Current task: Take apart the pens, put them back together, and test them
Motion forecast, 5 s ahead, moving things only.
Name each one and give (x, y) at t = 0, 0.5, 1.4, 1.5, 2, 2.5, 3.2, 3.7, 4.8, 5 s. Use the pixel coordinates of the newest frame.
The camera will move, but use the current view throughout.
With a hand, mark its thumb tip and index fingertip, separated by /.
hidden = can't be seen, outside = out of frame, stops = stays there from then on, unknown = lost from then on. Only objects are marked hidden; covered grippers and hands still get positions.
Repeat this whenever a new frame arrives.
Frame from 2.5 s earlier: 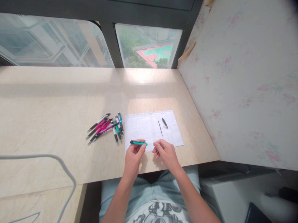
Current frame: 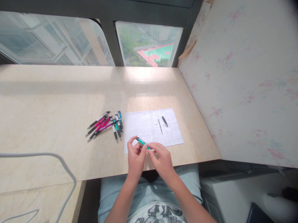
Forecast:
green pen barrel with black clip: (143, 143) (146, 144) (148, 143) (149, 141) (153, 124) (153, 125) (153, 125) (153, 125) (153, 125) (151, 126)
left hand: (146, 146)/(137, 138) (148, 148)/(141, 137) (147, 149)/(145, 138) (148, 149)/(145, 138) (147, 150)/(148, 142) (150, 152)/(154, 150) (154, 151)/(155, 156) (154, 152)/(155, 155) stops
right hand: (151, 152)/(145, 147) (152, 152)/(147, 147) (151, 151)/(149, 147) (153, 149)/(151, 146) (156, 130)/(155, 128) (162, 138)/(160, 140) (159, 147)/(159, 153) (159, 147)/(159, 153) (154, 130)/(156, 128) (156, 131)/(156, 131)

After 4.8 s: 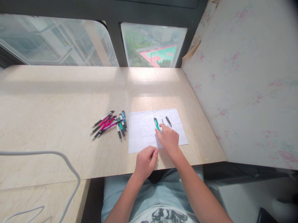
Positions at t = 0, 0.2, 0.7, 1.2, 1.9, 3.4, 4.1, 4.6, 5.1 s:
green pen barrel with black clip: (157, 125) (155, 126) (151, 130) (149, 142) (150, 143) (151, 143) (152, 143) (152, 142) (150, 141)
left hand: (157, 151)/(158, 156) (156, 151)/(158, 155) (154, 150)/(156, 148) (153, 141)/(154, 140) (153, 143)/(155, 142) (155, 142)/(155, 141) (157, 144)/(155, 141) (156, 143)/(156, 140) (153, 142)/(154, 140)
right hand: (158, 130)/(160, 127) (160, 131)/(160, 130) (157, 135)/(156, 134) (158, 143)/(156, 141) (160, 123)/(159, 125) (162, 141)/(161, 142) (162, 141)/(161, 142) (163, 142)/(161, 143) (160, 144)/(158, 144)

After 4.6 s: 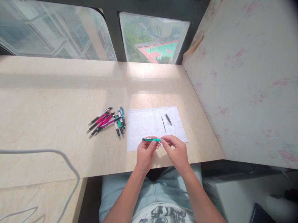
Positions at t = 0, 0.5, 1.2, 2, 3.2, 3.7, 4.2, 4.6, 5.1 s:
thin black ink refill: (163, 124) (163, 124) (163, 124) (163, 124) (163, 124) (161, 127) (170, 140) (170, 139) (169, 142)
right hand: (163, 141)/(161, 141) (160, 142)/(158, 143) (160, 142)/(157, 142) (160, 143)/(158, 143) (166, 131)/(166, 131) (167, 133)/(166, 134) (180, 142)/(179, 140) (182, 141)/(182, 141) (180, 144)/(179, 145)

